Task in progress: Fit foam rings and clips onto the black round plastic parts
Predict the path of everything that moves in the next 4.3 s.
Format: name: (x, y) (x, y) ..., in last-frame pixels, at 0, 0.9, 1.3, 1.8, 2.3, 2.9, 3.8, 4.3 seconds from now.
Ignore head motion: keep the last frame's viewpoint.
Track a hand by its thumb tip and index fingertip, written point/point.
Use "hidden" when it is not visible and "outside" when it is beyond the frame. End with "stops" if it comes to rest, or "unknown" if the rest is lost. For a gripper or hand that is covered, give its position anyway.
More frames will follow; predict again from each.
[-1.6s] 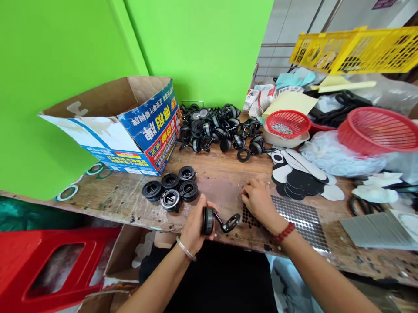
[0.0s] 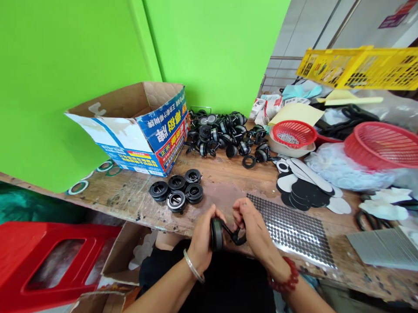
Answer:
black round plastic part with hinged ring: (222, 234) (216, 253) (213, 216) (210, 182) stops
black round plastic part: (193, 177) (193, 177) (193, 177) (193, 177) (192, 167) (189, 170) (193, 172) (193, 172)
black round plastic part with open hinged ring: (257, 157) (257, 157) (257, 157) (257, 157) (257, 157) (257, 157) (260, 157) (245, 195)
left hand: (217, 205)/(223, 222) (205, 213)/(218, 206) (194, 208)/(203, 198) (208, 214)/(211, 197) (208, 214)/(214, 206) (210, 215)/(214, 207) (211, 213)/(214, 204) (214, 204)/(215, 190)
right hand: (244, 200)/(235, 210) (215, 224)/(205, 225) (212, 181)/(206, 205) (200, 167)/(202, 177) (191, 164)/(191, 164) (183, 169)/(191, 170) (255, 160)/(254, 158) (256, 194)/(252, 197)

